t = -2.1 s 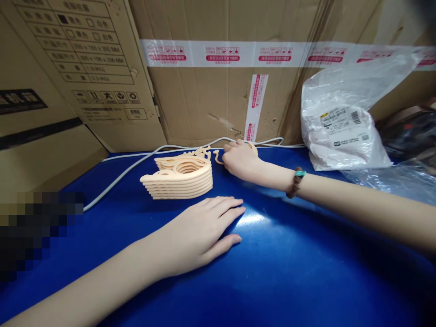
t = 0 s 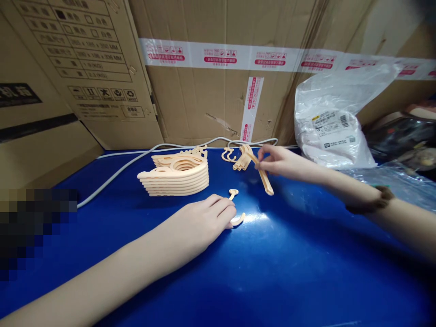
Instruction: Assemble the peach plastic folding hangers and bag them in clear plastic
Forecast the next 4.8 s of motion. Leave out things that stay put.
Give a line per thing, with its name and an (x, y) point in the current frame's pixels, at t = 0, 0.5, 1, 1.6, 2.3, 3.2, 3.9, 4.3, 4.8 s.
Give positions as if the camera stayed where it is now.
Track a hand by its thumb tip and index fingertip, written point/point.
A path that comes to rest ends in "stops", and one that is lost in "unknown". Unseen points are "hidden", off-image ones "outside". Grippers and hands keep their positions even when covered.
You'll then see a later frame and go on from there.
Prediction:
peach plastic hanger hook: (233, 205) (236, 204) (239, 204) (240, 197) (254, 173) (260, 175) (258, 179) stops
peach plastic hanger arm: (262, 173) (266, 219) (261, 218) (264, 222) (200, 243) (223, 217) (213, 218) stops
left hand: (232, 222)/(230, 220) (235, 219)/(229, 222) (240, 231)/(240, 233) (248, 243)/(259, 236) (229, 215)/(207, 216) (232, 216)/(224, 225) (234, 219)/(230, 224) (237, 221)/(232, 222) (236, 219)/(235, 223)
right hand: (255, 166)/(258, 163) (258, 205)/(258, 202) (249, 201)/(241, 188) (254, 192)/(254, 192) (250, 180)/(258, 191) (252, 186)/(256, 192) (252, 195)/(250, 185) (252, 197)/(245, 185) (252, 199)/(244, 186)

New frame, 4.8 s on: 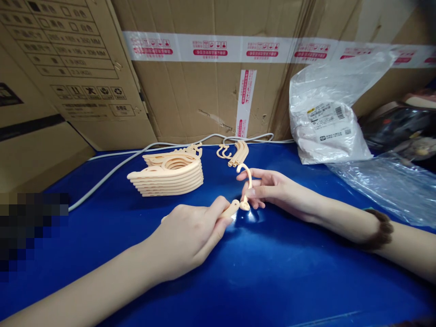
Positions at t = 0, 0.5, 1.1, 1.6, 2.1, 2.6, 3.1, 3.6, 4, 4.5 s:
peach plastic hanger arm: (206, 217) (202, 216) (201, 216) (198, 216) (198, 216) (203, 214) (202, 213) (201, 215) (201, 215) (196, 225)
left hand: (228, 217)/(227, 221) (227, 215)/(217, 225) (231, 221)/(220, 225) (228, 213)/(217, 218) (225, 216)/(213, 227) (227, 216)/(220, 224) (228, 218)/(217, 227) (234, 219)/(216, 226) (234, 218)/(216, 226) (227, 217)/(233, 218)
right hand: (244, 196)/(236, 182) (243, 194)/(244, 183) (240, 197)/(245, 186) (239, 205)/(242, 188) (245, 194)/(236, 166) (245, 195)/(234, 169) (242, 199)/(233, 172) (243, 199)/(234, 173) (242, 200)/(233, 172) (239, 179)/(235, 169)

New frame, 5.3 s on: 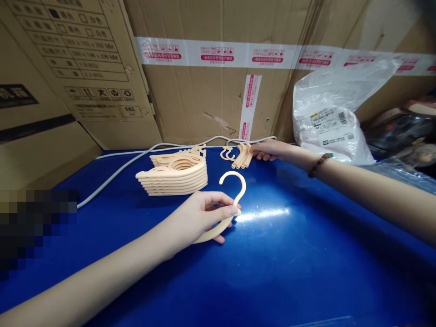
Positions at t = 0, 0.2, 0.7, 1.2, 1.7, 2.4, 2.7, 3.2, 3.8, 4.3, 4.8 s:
peach plastic hanger arm: (249, 154) (258, 150) (280, 183) (267, 185) (267, 188) (264, 195) (266, 200) (265, 203) (268, 201) (266, 202) (266, 206)
left hand: (247, 211)/(240, 214) (248, 203)/(244, 206) (241, 199)/(239, 201) (238, 202)/(243, 201) (240, 202)/(243, 202) (241, 202)/(242, 204) (241, 200)/(242, 206) (235, 198)/(242, 200) (240, 204)/(246, 207) stops
right hand: (247, 150)/(249, 153) (252, 141)/(253, 150) (264, 173)/(261, 173) (258, 181)/(249, 192) (256, 190)/(247, 192) (257, 199)/(244, 200) (255, 207)/(256, 209) (251, 214)/(251, 214) (251, 212)/(249, 210) (250, 216)/(249, 212) (250, 217)/(247, 213)

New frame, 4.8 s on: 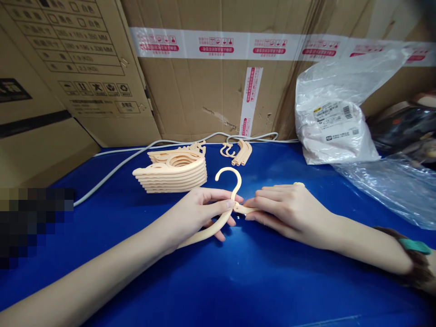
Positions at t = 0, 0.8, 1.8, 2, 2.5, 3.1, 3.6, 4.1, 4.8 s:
peach plastic hanger hook: (238, 180) (239, 181) (247, 183) (246, 183) (241, 182) (248, 178) (247, 185) (247, 190) (245, 185)
peach plastic hanger arm: (205, 233) (207, 231) (217, 217) (219, 218) (201, 219) (247, 225) (252, 212) stops
peach plastic hanger arm: (267, 203) (267, 209) (260, 192) (257, 191) (248, 185) (254, 170) (251, 177) (251, 182) (249, 181)
pile of small peach plastic clips: (197, 146) (197, 146) (197, 146) (197, 146) (197, 146) (197, 146) (197, 146) (197, 146) (205, 151)
left hand: (238, 204)/(246, 203) (240, 202)/(246, 202) (249, 215)/(245, 223) (248, 212)/(233, 227) (244, 215)/(229, 226) (245, 234)/(245, 227) (237, 215)/(236, 217) (234, 215)/(238, 218) (234, 213)/(239, 217)
right hand: (251, 215)/(247, 210) (252, 216)/(248, 214) (254, 209)/(253, 196) (254, 209)/(253, 192) (253, 207)/(246, 191) (261, 185)/(259, 185) (260, 184)/(257, 182) (247, 171)/(245, 167) (180, 158)/(175, 162)

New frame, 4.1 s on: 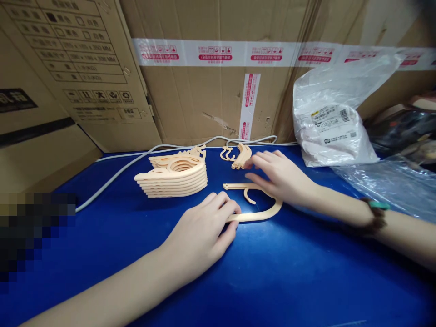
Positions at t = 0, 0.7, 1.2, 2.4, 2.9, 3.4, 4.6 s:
peach plastic hanger arm: (253, 217) (251, 215) (252, 216) (252, 217) (253, 217) (252, 217) (244, 217)
small peach plastic clip: hidden hidden hidden (196, 150) (196, 143) (240, 180) (225, 204)
pile of small peach plastic clips: (197, 151) (204, 155) (209, 158) (216, 156) stops
left hand: (234, 220)/(238, 222) (234, 217)/(239, 220) (234, 218)/(239, 221) (236, 220)/(240, 223) (238, 221)/(239, 223) (235, 208)/(241, 205) (230, 206)/(214, 224)
right hand: (246, 175)/(245, 171) (180, 163)/(175, 166) (203, 157)/(195, 158) (198, 152)/(192, 152) (203, 141)/(202, 140) (249, 178)/(250, 180) (249, 220)/(251, 221)

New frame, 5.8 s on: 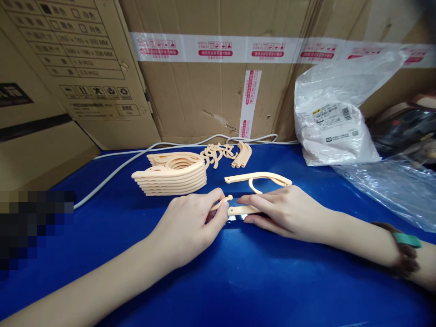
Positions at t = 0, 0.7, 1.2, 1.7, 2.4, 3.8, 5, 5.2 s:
peach plastic hanger hook: (252, 182) (254, 180) (254, 179) (252, 184) (251, 186) (251, 182) (245, 171) (244, 170)
peach plastic hanger arm: (255, 175) (257, 171) (257, 171) (255, 177) (254, 179) (254, 174) (247, 167) (247, 165)
small peach plastic clip: (222, 203) (223, 203) (226, 208) (228, 213) (229, 216) (223, 219) stops
left hand: (227, 204)/(216, 219) (226, 205)/(219, 223) (233, 217)/(218, 224) (216, 210)/(214, 222) (231, 218)/(219, 222) (226, 217)/(215, 225) stops
right hand: (248, 218)/(242, 206) (249, 215)/(245, 209) (250, 215)/(248, 210) (249, 216)/(244, 213) (251, 219)/(246, 217) (248, 219)/(245, 215) (260, 182)/(259, 186) (261, 173)/(260, 178)

